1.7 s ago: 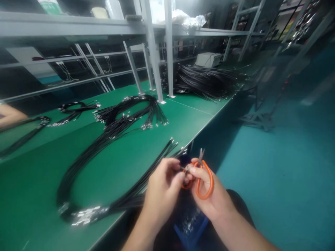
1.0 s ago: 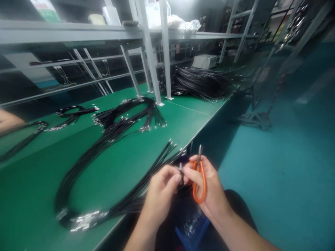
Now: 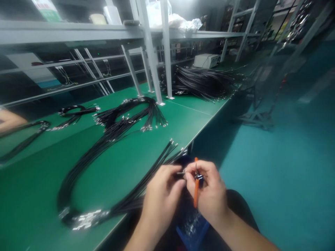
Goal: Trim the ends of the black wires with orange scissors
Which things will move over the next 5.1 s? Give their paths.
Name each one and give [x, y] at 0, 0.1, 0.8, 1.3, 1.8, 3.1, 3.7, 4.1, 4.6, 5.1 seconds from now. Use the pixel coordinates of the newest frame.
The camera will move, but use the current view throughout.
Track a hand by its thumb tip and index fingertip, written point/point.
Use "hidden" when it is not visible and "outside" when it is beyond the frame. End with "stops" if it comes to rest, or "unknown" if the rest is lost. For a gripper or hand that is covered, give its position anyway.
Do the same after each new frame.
orange scissors: [196, 183] [195, 183] [199, 205] [199, 203] [197, 201] [199, 206] [184, 186] [202, 179] [215, 175] [210, 175]
black wire with silver tips: [181, 174] [181, 175] [174, 170] [176, 171] [179, 173] [182, 172] hidden hidden hidden hidden
black wire with silver tips: hidden hidden hidden hidden hidden hidden [165, 164] [177, 164] [194, 173] [190, 176]
left hand: [178, 177]/[182, 170] [182, 179]/[185, 178] [177, 172]/[179, 172] [179, 175]/[181, 177] [181, 176]/[182, 180] [180, 174]/[184, 174] [163, 175]/[166, 174] [173, 172]/[175, 169] [193, 176]/[196, 180] [190, 178]/[193, 181]
right hand: [188, 175]/[191, 169] [187, 176]/[189, 170] [181, 202]/[182, 196] [181, 193]/[181, 190] [178, 190]/[181, 189] [186, 199]/[189, 196] [185, 182]/[182, 178] [195, 170]/[199, 164] [201, 168]/[208, 159] [197, 168]/[201, 162]

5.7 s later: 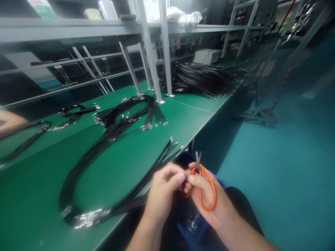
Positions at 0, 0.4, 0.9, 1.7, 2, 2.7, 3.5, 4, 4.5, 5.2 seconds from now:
orange scissors: [202, 178] [201, 178] [201, 176] [195, 184] [194, 184] [197, 208] [197, 201] [201, 203] [198, 202] [187, 201]
black wire with silver tips: [185, 176] [185, 175] [181, 173] [180, 172] [179, 172] [173, 170] [179, 172] [179, 171] [181, 172] hidden
left hand: [185, 174]/[186, 180] [185, 175]/[184, 177] [183, 178]/[183, 182] [181, 178]/[181, 178] [172, 175]/[179, 168] [176, 174]/[176, 175] [182, 176]/[183, 181] [181, 175]/[181, 176] [181, 176]/[182, 179] [155, 173]/[154, 173]
right hand: [189, 177]/[192, 167] [188, 176]/[192, 166] [188, 168]/[191, 162] [185, 172]/[188, 166] [187, 177]/[186, 168] [183, 198]/[185, 185] [181, 186]/[181, 189] [184, 192]/[185, 194] [182, 188]/[183, 193] [188, 192]/[186, 191]

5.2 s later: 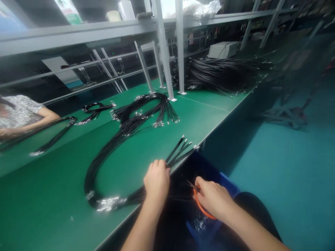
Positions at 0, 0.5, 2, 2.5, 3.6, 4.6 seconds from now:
orange scissors: [198, 198] [215, 178] [226, 174] [216, 180] [215, 176] [205, 182]
black wire with silver tips: [167, 160] [162, 155] [205, 176] [201, 176] [183, 164] [196, 175]
left hand: [166, 168]/[166, 168] [159, 160]/[160, 162] [203, 182]/[208, 183] [203, 173]/[200, 178] [185, 171]/[190, 169] [198, 179]/[197, 181]
right hand: [200, 190]/[197, 188] [205, 171]/[209, 164] [211, 165]/[218, 159] [202, 173]/[208, 165] [203, 170]/[208, 163] [200, 177]/[199, 170]

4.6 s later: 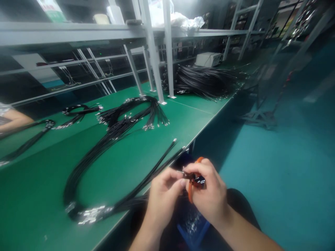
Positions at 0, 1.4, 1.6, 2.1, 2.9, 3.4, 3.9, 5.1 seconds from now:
orange scissors: [192, 181] [201, 202] [206, 202] [202, 203] [193, 184] [204, 176] [213, 175] [201, 178]
black wire with silver tips: hidden hidden hidden hidden [171, 165] [187, 161] [194, 171] [185, 174]
left hand: [186, 179]/[185, 181] [185, 177]/[185, 178] [184, 176]/[183, 176] [183, 177]/[184, 179] [175, 178]/[177, 178] [182, 167]/[183, 164] [192, 173]/[195, 175] [183, 169]/[185, 174]
right hand: [187, 177]/[186, 170] [183, 192]/[186, 193] [188, 194]/[191, 195] [184, 193]/[188, 193] [186, 178]/[187, 171] [193, 169]/[199, 162] [199, 167]/[207, 160] [189, 172]/[194, 165]

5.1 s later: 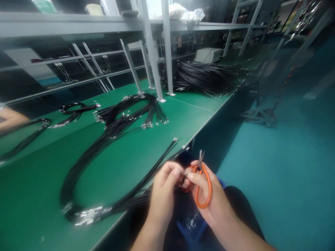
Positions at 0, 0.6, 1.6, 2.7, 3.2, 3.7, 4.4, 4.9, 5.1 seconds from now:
orange scissors: [201, 179] [200, 178] [201, 176] [195, 176] [200, 202] [196, 200] [201, 204] [199, 200] [199, 200]
black wire with silver tips: [184, 175] [183, 173] [180, 170] [177, 169] [171, 168] [177, 170] [178, 170] [180, 172] [181, 171]
left hand: [182, 169]/[184, 175] [180, 169]/[180, 174] [179, 175]/[179, 179] [179, 174]/[178, 181] [174, 171]/[174, 172] [178, 175]/[180, 178] [179, 174]/[181, 175] stops
right hand: [189, 172]/[193, 166] [189, 172]/[194, 165] [185, 168]/[193, 161] [181, 164]/[187, 157] [181, 198]/[183, 188] [179, 190]/[183, 190] [181, 195]/[189, 196] [181, 188]/[186, 192] [180, 190]/[187, 193]

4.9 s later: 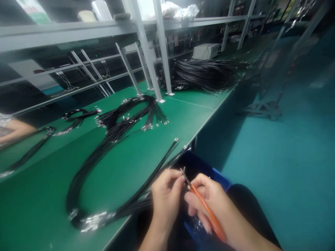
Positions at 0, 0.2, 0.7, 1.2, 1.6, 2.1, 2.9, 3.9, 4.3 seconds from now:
orange scissors: [203, 203] [204, 202] [200, 182] [228, 164] [227, 169] [210, 169] [220, 175] [205, 181] [203, 179]
black wire with silver tips: hidden hidden hidden [149, 163] [163, 152] [186, 156] [199, 176] [188, 178] [186, 176]
left hand: [182, 177]/[184, 180] [181, 175]/[185, 178] [177, 181]/[180, 182] [148, 167]/[148, 169] [167, 159]/[168, 157] [185, 166]/[186, 160] [199, 180]/[203, 185] [186, 175]/[187, 180] [182, 173]/[182, 178]
right hand: [183, 191]/[189, 194] [183, 193]/[191, 195] [191, 177]/[195, 168] [210, 153]/[219, 148] [210, 158]/[219, 151] [197, 163]/[204, 157] [204, 168]/[211, 159] [193, 176]/[197, 169] [191, 174]/[195, 167]

